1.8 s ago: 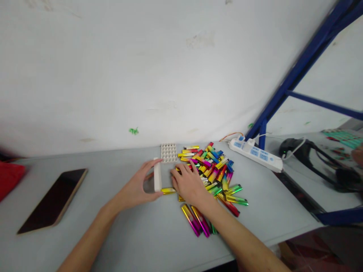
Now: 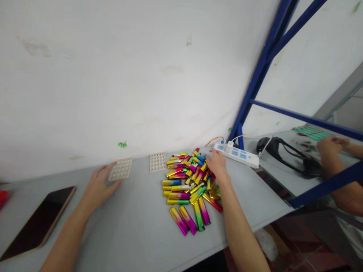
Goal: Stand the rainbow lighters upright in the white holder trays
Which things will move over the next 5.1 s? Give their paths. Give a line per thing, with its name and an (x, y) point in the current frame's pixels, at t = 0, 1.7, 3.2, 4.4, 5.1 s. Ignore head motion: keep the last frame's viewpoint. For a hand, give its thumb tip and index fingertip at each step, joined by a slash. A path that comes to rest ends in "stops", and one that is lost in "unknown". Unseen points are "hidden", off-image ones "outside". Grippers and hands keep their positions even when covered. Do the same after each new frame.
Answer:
white holder tray: (158, 162) (155, 179) stops
blue and gold lighter: hidden (164, 162) (136, 171) stops
silver and gold lighter: hidden hidden hidden (176, 158) (160, 165)
left hand: (119, 174)/(117, 163) (149, 189)/(147, 176) (154, 192)/(149, 178) stops
right hand: (207, 154)/(207, 151) (166, 162)/(177, 175) (144, 174)/(151, 176) (175, 161)/(177, 161) (154, 160)/(167, 171)

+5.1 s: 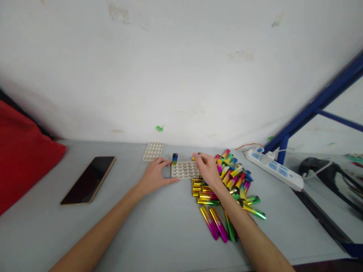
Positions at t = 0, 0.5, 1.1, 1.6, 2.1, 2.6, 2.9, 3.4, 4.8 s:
silver and gold lighter: (196, 157) (196, 158) (178, 162) (175, 161) stops
magenta and gold lighter: (219, 224) (219, 224) (219, 224) (219, 224) (219, 224) (215, 217) (216, 207) (196, 154) (177, 163)
right hand: (191, 151)/(199, 165) (188, 157)/(197, 168) (175, 163)/(179, 167) (174, 163)/(178, 163) (205, 200)/(206, 202) (223, 227)/(220, 222) (223, 210)/(223, 207) (194, 148)/(192, 157) (174, 166)/(175, 167)

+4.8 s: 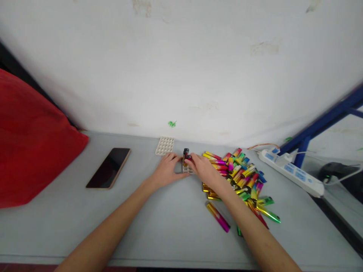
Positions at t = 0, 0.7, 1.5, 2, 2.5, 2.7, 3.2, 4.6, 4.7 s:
white holder tray: (189, 168) (196, 165) (193, 165) (191, 165) (191, 166) (189, 167) (194, 164) stops
magenta and gold lighter: (218, 217) (219, 216) (204, 159) (204, 165) (202, 165) (199, 162) (190, 164) (186, 162) (186, 162)
right hand: (184, 161)/(186, 162) (221, 217)/(219, 217) (201, 151)/(197, 153) (192, 159)/(199, 171) (191, 162)/(195, 170) (191, 160)/(195, 167) (186, 165)/(186, 165) (242, 217)/(237, 206) (243, 217)/(238, 207)

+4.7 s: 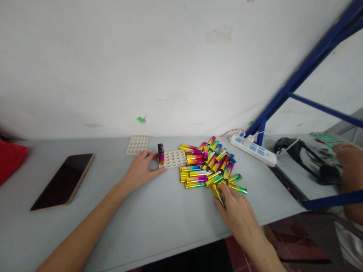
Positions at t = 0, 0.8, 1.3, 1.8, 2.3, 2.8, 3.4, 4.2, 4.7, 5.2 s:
white holder tray: (173, 159) (173, 160) (172, 161) (169, 162) (173, 158) (175, 159) (173, 162) (168, 165) stops
green and gold lighter: (218, 195) (185, 158) (184, 160) (173, 160) (162, 162) (155, 165) stops
pink and gold lighter: hidden hidden hidden (189, 148) (189, 148) (189, 148) (192, 143) (180, 156) (173, 151) (168, 154)
left hand: (166, 168)/(159, 158) (167, 168)/(160, 159) (167, 169)/(159, 159) (168, 169)/(161, 158) (164, 169)/(162, 158) (167, 169)/(161, 159) (165, 171)/(160, 160) (161, 174)/(155, 167) stops
right hand: (220, 198)/(215, 191) (179, 149)/(178, 155) (175, 157)/(178, 166) (169, 157)/(173, 163) (161, 165)/(166, 164) (192, 153)/(189, 154) (191, 145)/(191, 143) (170, 154)/(178, 163) (169, 151)/(171, 158) (164, 155)/(167, 159)

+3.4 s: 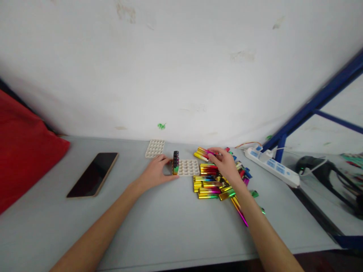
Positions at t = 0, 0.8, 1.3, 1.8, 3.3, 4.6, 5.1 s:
pink and gold lighter: (206, 152) (195, 162) (190, 156) (183, 159) (182, 154) stops
silver and gold lighter: hidden hidden hidden hidden (209, 150) (197, 160) (188, 158)
left hand: (178, 176)/(173, 165) (174, 179)/(169, 170) stops
right hand: (206, 153)/(206, 151) (185, 160)/(192, 170) (185, 157)/(185, 164) (179, 160)/(181, 165) (204, 149)/(200, 153) (194, 150)/(186, 163) (185, 160)/(184, 161)

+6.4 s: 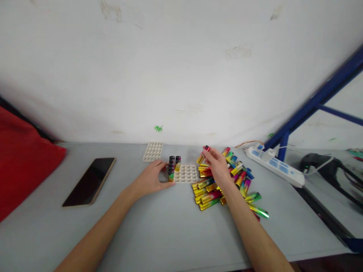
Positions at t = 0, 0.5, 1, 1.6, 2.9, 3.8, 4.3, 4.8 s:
red and gold lighter: (204, 154) (194, 164) (194, 167) (181, 168) (178, 168) stops
green and gold lighter: hidden hidden hidden hidden (204, 167) (201, 162) (196, 164) (195, 166)
right hand: (201, 151)/(201, 149) (187, 156)/(192, 170) (183, 163)/(189, 173) (176, 171)/(178, 173) (204, 169)/(202, 168) (190, 160)/(196, 166) (186, 159)/(194, 173) (185, 161)/(191, 173)

